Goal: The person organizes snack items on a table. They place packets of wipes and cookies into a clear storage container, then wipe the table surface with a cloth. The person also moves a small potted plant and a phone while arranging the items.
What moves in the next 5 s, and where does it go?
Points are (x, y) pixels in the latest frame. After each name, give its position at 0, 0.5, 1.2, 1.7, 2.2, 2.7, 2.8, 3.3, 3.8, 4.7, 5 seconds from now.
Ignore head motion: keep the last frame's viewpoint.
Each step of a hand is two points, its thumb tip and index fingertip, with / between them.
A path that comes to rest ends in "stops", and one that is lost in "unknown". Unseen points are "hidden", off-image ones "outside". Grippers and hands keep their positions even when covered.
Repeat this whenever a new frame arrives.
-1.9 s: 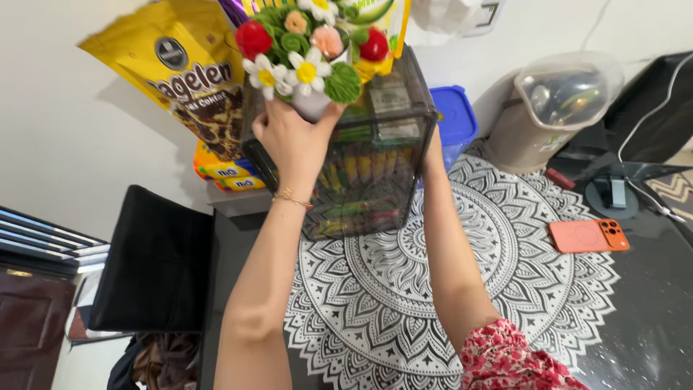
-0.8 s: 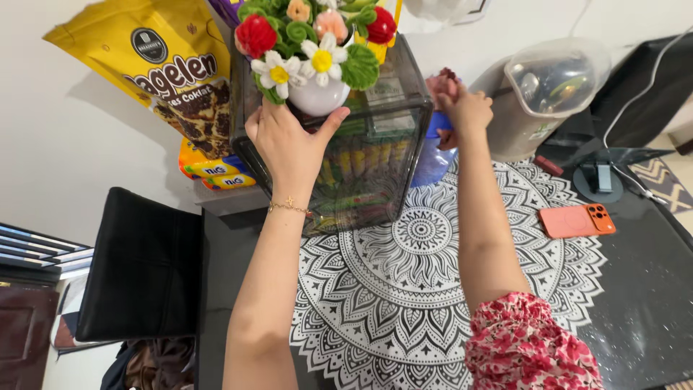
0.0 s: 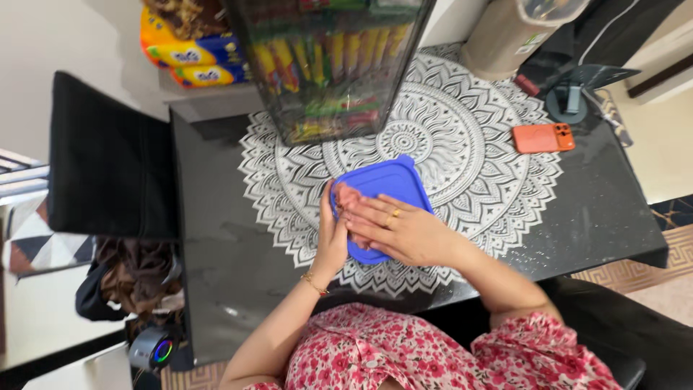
blue lidded plastic container: (381, 206) (366, 206) (367, 209) (369, 205) (364, 204) (306, 253) (303, 258) (302, 265) (307, 236) (297, 242) (300, 228)
pink cleaning cloth: (351, 206) (365, 152) (328, 183) (392, 179) (347, 253) (321, 244) (306, 250) (335, 216) (321, 231) (303, 177) (361, 225)
left hand: (349, 211)/(332, 182) (341, 216)/(314, 185) (340, 215)/(314, 186) (338, 217)/(316, 190) (322, 225)/(307, 198) (251, 249)/(239, 246) (241, 252)/(233, 251) (244, 264)/(236, 254) (278, 293)/(248, 263) (265, 274)/(243, 267) (297, 296)/(284, 288)
right hand: (378, 242)/(355, 217) (374, 181)/(365, 170) (341, 197)/(332, 187) (405, 197)/(400, 173) (360, 283)/(351, 268) (336, 262)/(323, 249) (327, 260)/(315, 247) (344, 243)/(335, 229) (330, 236)/(322, 226) (296, 172)/(295, 166) (366, 201)/(365, 197)

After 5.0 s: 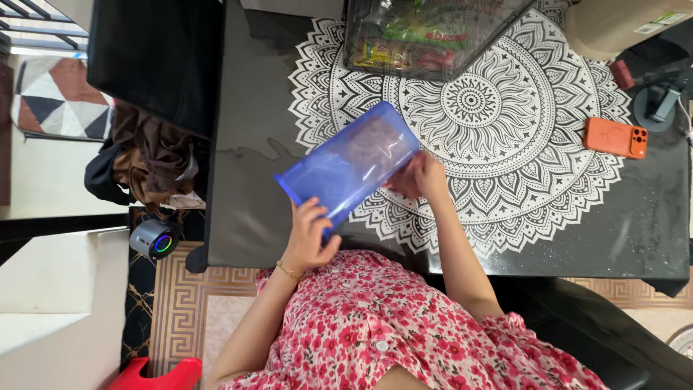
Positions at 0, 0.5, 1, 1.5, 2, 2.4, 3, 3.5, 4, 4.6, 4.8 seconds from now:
blue lidded plastic container: (349, 165) (359, 163) (344, 176) (354, 177) (331, 188) (419, 156) (572, 82) outside outside outside outside
pink cleaning cloth: (405, 179) (366, 194) (386, 151) (401, 131) (426, 193) (432, 215) stops
left hand: (333, 232)/(324, 221) (317, 194)/(289, 172) (309, 190)/(280, 170) (305, 193)/(278, 173) (273, 179)/(251, 158) (439, 217)/(469, 191) (552, 141)/(591, 130) (447, 71)/(490, 43) (435, 82)/(481, 55) (372, 165)/(367, 141) (367, 174)/(359, 151)
right hand: (420, 155)/(418, 151) (315, 205)/(312, 188) (340, 156)/(334, 145) (397, 122)/(396, 120) (397, 200)/(398, 188) (428, 217)/(468, 174) (525, 130)/(590, 120) (543, 46)/(611, 5) (536, 22)/outside (563, 17)/outside (549, 40)/(574, 20)

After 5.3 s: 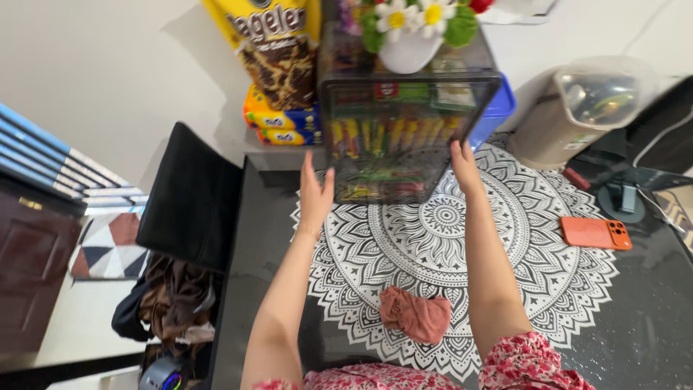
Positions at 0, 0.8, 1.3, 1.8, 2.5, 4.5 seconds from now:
pink cleaning cloth: (415, 314) (415, 314) (415, 314) (415, 314) (351, 275) (336, 162)
left hand: (332, 173)/(308, 154) (337, 141)/(316, 120) (341, 145)/(317, 125) (341, 213)/(325, 194) (341, 302)/(329, 280) (306, 296)/(297, 296)
right hand: (452, 141)/(456, 129) (445, 156)/(461, 135) (441, 151)/(445, 148) (429, 180)/(459, 158) (352, 305)/(344, 291) (344, 163)/(339, 150)

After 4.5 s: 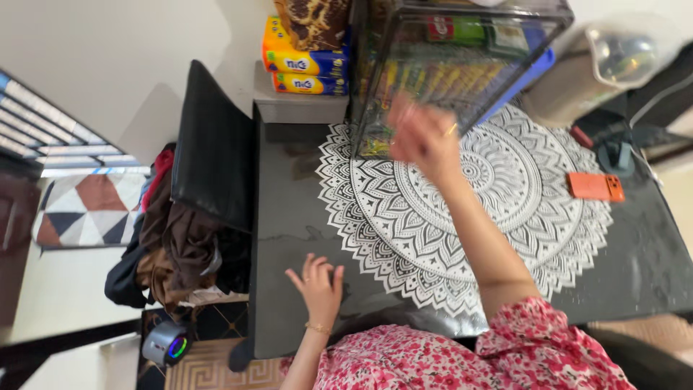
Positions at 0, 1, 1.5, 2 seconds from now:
pink cleaning cloth: (409, 130) (506, 66) (449, 165) (515, 63)
left hand: (339, 271)/(330, 272) (360, 286)/(359, 282) (367, 251)/(365, 244) (398, 251)/(398, 245)
right hand: (404, 132)/(407, 117) (488, 66)/(517, 59) (447, 173)/(449, 161) (536, 64)/(548, 52)

